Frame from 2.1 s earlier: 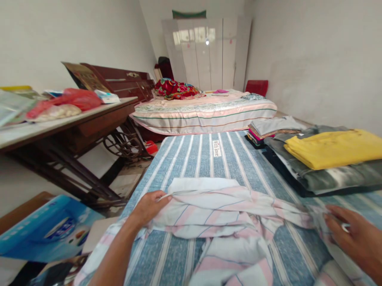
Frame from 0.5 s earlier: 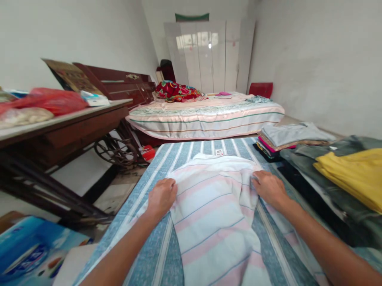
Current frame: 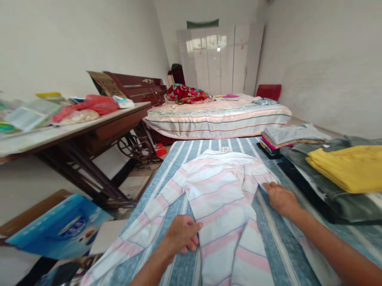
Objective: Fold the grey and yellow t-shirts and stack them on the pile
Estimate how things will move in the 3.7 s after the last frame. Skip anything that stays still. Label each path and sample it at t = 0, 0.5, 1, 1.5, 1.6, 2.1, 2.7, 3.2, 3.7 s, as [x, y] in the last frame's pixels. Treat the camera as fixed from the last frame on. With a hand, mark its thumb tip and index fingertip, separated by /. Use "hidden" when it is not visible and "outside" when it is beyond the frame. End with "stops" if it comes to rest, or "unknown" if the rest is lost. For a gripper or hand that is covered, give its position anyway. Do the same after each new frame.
white and pink striped long-sleeve shirt: [222, 214] [216, 209] [219, 207] [214, 203] [213, 204] [213, 207] [219, 209] [223, 223] [227, 229]
left hand: [204, 225]/[199, 233] [177, 215]/[173, 220] [186, 229]/[182, 230] [177, 238]/[170, 231] [179, 248]/[173, 237] [153, 264]/[154, 241] [168, 276]/[164, 244] [154, 275]/[154, 244] outside/[164, 267]
right hand: [273, 193]/[265, 189] [272, 181]/[268, 180] [264, 192]/[259, 192] [261, 209]/[255, 200] [256, 214]/[250, 207] [276, 193]/[268, 191] [272, 231]/[273, 207] [305, 243]/[299, 224] outside/[290, 258]

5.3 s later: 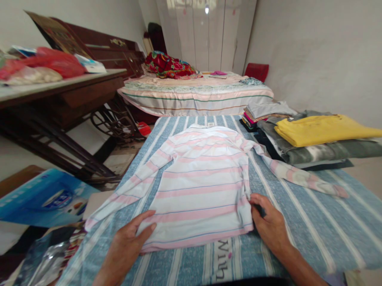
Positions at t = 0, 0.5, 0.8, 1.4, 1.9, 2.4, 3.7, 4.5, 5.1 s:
white and pink striped long-sleeve shirt: [206, 183] [209, 183] [211, 183] [206, 178] [207, 168] [198, 165] [204, 159] [202, 160] [203, 162]
left hand: [154, 221]/[154, 212] [155, 223]/[154, 212] [151, 223]/[149, 212] [145, 183]/[147, 182] [177, 136]/[173, 138] [172, 125]/[172, 126] [185, 121]/[185, 121] [181, 127]/[176, 131] [180, 128]/[178, 125]
right hand: [254, 206]/[250, 197] [267, 205]/[262, 191] [285, 208]/[279, 200] [256, 177]/[253, 175] [222, 127]/[226, 130] [219, 124]/[219, 124] [214, 120]/[215, 121] [226, 127]/[229, 126] [231, 131]/[238, 132]

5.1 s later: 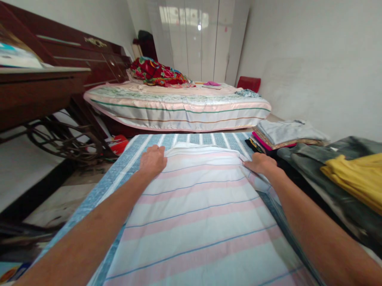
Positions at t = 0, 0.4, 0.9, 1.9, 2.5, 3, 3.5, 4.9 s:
white and pink striped long-sleeve shirt: [203, 211] [200, 218] [196, 216] [194, 215] [200, 214] [199, 217] [198, 218] [194, 220]
left hand: [167, 158]/[164, 152] [234, 198]/[225, 183] [236, 205]/[227, 185] [236, 204]/[226, 187] [235, 205]/[227, 186] [234, 203]/[227, 186] [236, 204]/[227, 186] [237, 205]/[229, 187]
right hand: [244, 162]/[253, 161] [251, 174]/[254, 170] [242, 156]/[243, 154] [198, 174]/[204, 179] [213, 167]/[209, 165] [209, 157]/[209, 159] [202, 159]/[202, 162] [194, 158]/[197, 161]

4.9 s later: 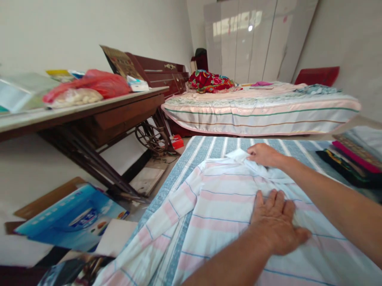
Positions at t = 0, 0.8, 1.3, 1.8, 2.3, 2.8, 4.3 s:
white and pink striped long-sleeve shirt: [245, 222] [244, 220] [251, 218] [255, 231] [253, 228] [244, 217] [250, 208]
left hand: [314, 228]/[294, 201] [311, 226]/[292, 199] [313, 227]/[293, 197] [314, 231]/[292, 199] [209, 165]/[207, 164] [202, 161]/[198, 160] [206, 175]/[203, 168]
right hand: [249, 159]/[252, 163] [256, 163]/[253, 163] [267, 165]/[262, 161] [283, 178]/[280, 175] [288, 184]/[287, 179] [288, 186]/[289, 180] [297, 166]/[293, 161]

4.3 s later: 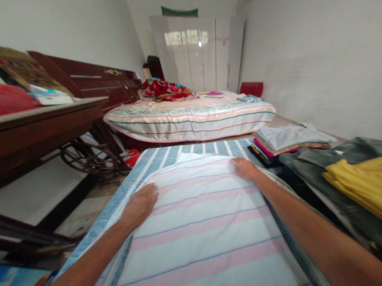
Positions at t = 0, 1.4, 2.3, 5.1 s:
white and pink striped long-sleeve shirt: [203, 214] [205, 256] [212, 254] outside
left hand: [157, 195]/[156, 187] [102, 225]/[104, 214] [171, 219]/[165, 205] [145, 228]/[139, 233]
right hand: [235, 166]/[233, 162] [237, 217]/[236, 202] [246, 211]/[247, 198] outside

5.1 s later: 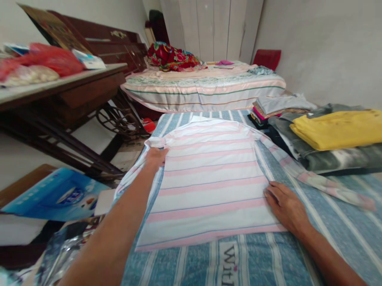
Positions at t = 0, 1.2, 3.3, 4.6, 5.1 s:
left hand: [171, 150]/[167, 154] [153, 237]/[152, 236] [157, 231]/[146, 241] [248, 235]/[247, 211] [250, 248]/[255, 219]
right hand: [268, 195]/[266, 191] [291, 231]/[275, 219] [259, 234]/[250, 229] [281, 234]/[269, 225] [302, 224]/[286, 217]

